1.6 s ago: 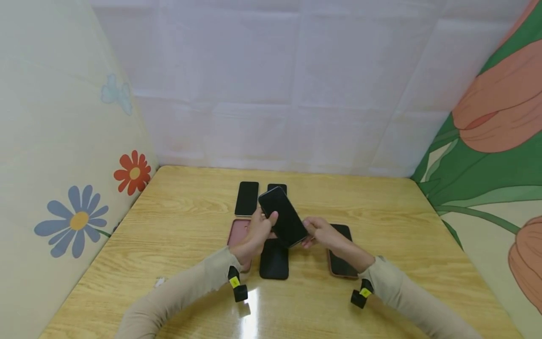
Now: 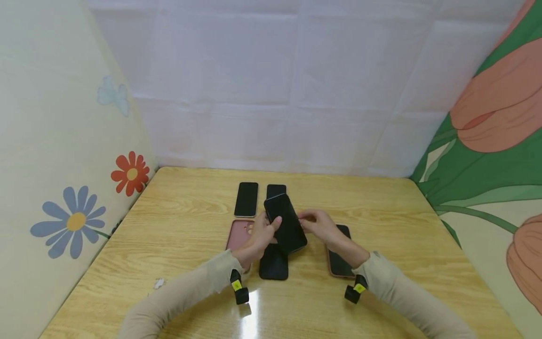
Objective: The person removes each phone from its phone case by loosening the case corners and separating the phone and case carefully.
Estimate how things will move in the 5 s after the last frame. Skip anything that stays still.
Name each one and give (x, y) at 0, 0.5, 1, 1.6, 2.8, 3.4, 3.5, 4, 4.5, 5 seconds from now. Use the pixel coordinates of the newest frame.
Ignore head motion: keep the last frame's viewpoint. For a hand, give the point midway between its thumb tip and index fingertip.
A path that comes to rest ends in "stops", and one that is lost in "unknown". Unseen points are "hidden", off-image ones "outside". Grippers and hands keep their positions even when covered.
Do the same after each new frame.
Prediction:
black smartphone: (285, 223) (287, 225) (290, 226) (293, 225) (303, 221) (308, 205) (309, 204) (307, 200) stops
black phone case: (285, 224) (285, 227) (287, 229) (289, 230) (293, 240) (303, 251) (304, 252) (310, 254) stops
left hand: (282, 217) (283, 218) (285, 218) (285, 220) (288, 229) (299, 241) (301, 243) (305, 247) (306, 250) (303, 243)
right hand: (301, 221) (299, 224) (300, 223) (303, 221) (314, 215) (319, 200) (320, 200) (318, 196) (316, 199) (316, 201)

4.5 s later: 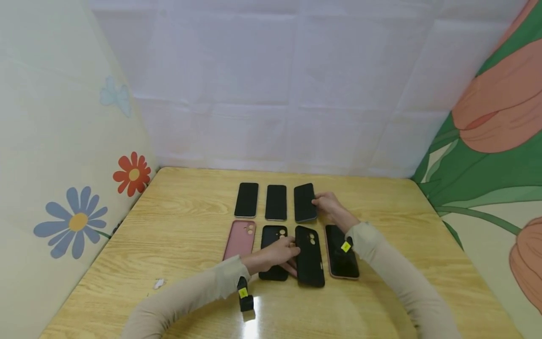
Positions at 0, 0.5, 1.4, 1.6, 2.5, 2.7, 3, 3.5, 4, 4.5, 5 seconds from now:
left hand: (305, 251) (302, 244) (299, 245) (297, 244) (301, 250) (303, 251) (307, 252) (316, 251) (327, 253) (334, 257) (335, 259)
right hand: (316, 200) (316, 202) (316, 202) (317, 201) (317, 206) (318, 208) (322, 210) (330, 218) (338, 222) (348, 230) (348, 231)

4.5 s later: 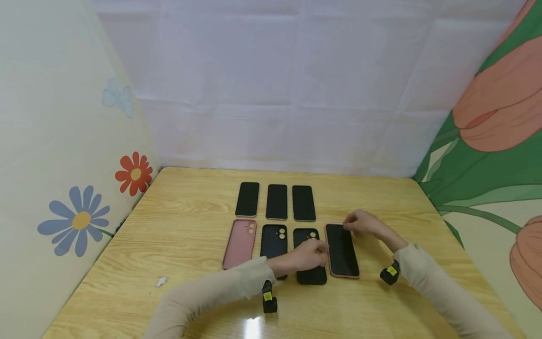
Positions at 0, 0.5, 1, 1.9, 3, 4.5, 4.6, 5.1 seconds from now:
black smartphone: (342, 250) (342, 251) (342, 252) (343, 251) (322, 243) (314, 245) stops
pink phone case: (342, 251) (342, 252) (342, 253) (343, 252) (322, 243) (314, 246) stops
left hand: (334, 256) (335, 258) (334, 259) (334, 255) (321, 237) (313, 239) stops
right hand: (349, 230) (348, 230) (347, 230) (351, 225) (329, 212) (318, 213) stops

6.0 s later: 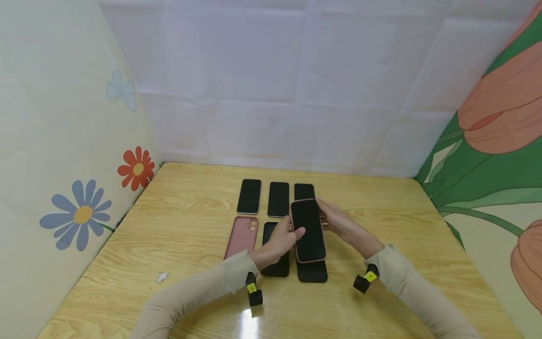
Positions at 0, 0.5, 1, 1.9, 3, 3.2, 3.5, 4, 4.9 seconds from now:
black smartphone: (308, 231) (302, 220) (295, 208) (294, 210) (293, 215) (295, 217) (295, 218) stops
pink phone case: (308, 232) (302, 221) (295, 209) (294, 211) (293, 216) (294, 218) (295, 219) (294, 221) (294, 223)
left hand: (306, 226) (299, 216) (291, 205) (290, 206) (291, 212) (292, 215) (292, 216) stops
right hand: (314, 205) (312, 209) (311, 215) stops

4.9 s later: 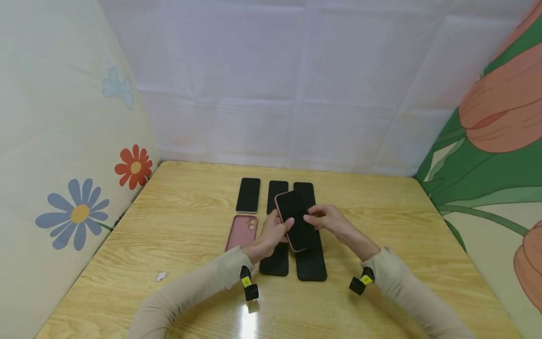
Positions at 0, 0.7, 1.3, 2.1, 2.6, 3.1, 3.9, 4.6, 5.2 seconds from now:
black smartphone: (297, 220) (301, 220) (309, 220) (320, 207) (325, 203) (332, 196) (332, 197) stops
pink phone case: (294, 222) (293, 226) (295, 231) (308, 236) (316, 242) (325, 245) (332, 251) (339, 253) (342, 253)
left hand: (294, 218) (296, 216) (298, 220) (307, 227) (315, 237) (324, 244) (332, 252) (342, 255) (339, 252)
right hand: (308, 215) (313, 213) (320, 212) (331, 201) (337, 198) (344, 193) (346, 195) stops

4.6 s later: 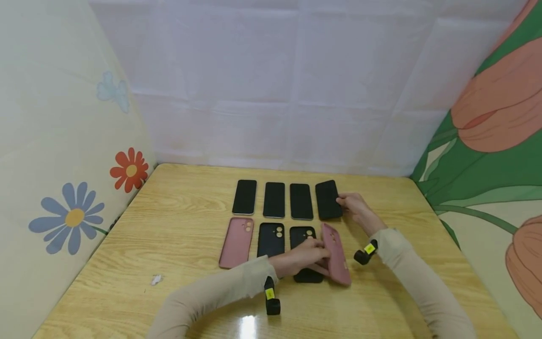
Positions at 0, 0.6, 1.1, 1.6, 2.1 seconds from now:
left hand: (338, 256) (335, 253) (334, 255) (332, 253) (330, 248)

